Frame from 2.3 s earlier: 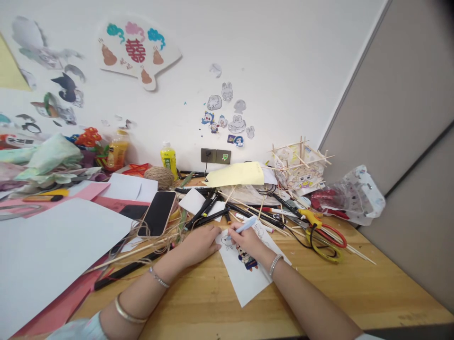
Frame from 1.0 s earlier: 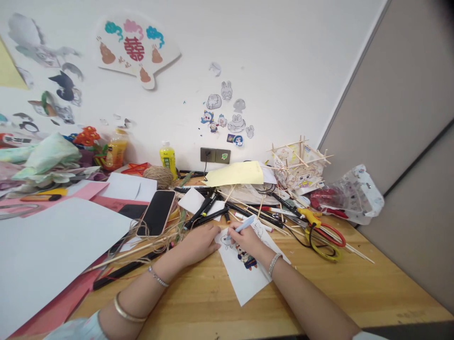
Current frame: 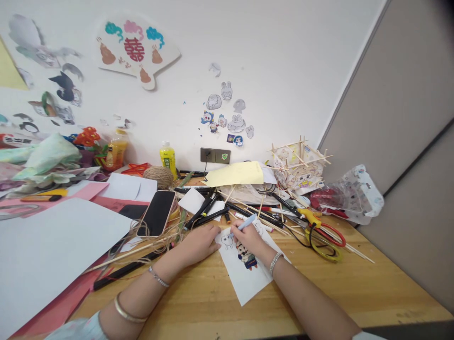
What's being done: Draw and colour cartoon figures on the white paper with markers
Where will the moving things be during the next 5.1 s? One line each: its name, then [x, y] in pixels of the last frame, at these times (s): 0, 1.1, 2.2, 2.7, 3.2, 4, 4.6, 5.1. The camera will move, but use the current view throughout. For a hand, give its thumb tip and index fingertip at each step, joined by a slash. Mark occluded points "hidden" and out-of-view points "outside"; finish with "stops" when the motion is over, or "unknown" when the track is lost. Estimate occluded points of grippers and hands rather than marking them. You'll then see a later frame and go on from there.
light blue marker: [245, 223] [246, 223] [244, 225] [244, 224] [244, 224] [244, 224] [254, 218] [255, 218]
right hand: [232, 227]/[234, 235] [232, 228]/[235, 236] [232, 230]/[234, 238] [231, 231]/[233, 238] [231, 230]/[232, 238] [232, 230]/[233, 238] [240, 220]/[239, 227] [240, 217]/[240, 224]

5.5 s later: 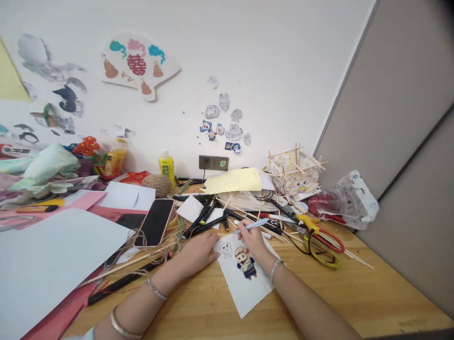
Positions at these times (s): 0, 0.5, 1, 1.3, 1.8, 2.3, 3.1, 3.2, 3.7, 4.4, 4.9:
light blue marker: [253, 225] [253, 226] [252, 227] [251, 227] [250, 227] [249, 228] [250, 227] [250, 227] [250, 228] [248, 234] [246, 233]
left hand: [217, 253]/[219, 244] [217, 253]/[219, 244] [217, 254]/[217, 247] [217, 253]/[220, 243] [217, 253]/[219, 243] [216, 253]/[220, 243] [217, 253]/[220, 243] [217, 253]/[220, 243] [217, 253]/[219, 243] [219, 251]/[214, 254] [219, 249]/[217, 246]
right hand: [239, 224]/[238, 232] [238, 224]/[238, 232] [238, 224]/[239, 234] [237, 225]/[239, 234] [237, 226]/[238, 235] [236, 226]/[237, 236] [235, 226]/[237, 236] [235, 226]/[237, 236] [235, 226]/[236, 234] [235, 227]/[234, 225] [233, 227]/[229, 230]

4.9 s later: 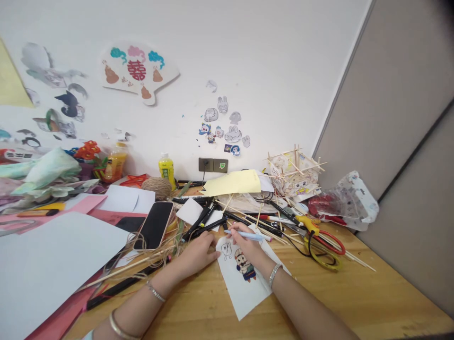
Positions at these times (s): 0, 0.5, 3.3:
light blue marker: [245, 235] [243, 236] [346, 234]
white paper with cartoon figures: [247, 272] [247, 272] [223, 239]
left hand: [219, 252]/[216, 249] [214, 250]/[214, 253] [241, 288]/[251, 258]
right hand: [232, 230]/[229, 233] [228, 236]/[231, 245] [311, 213]/[295, 209]

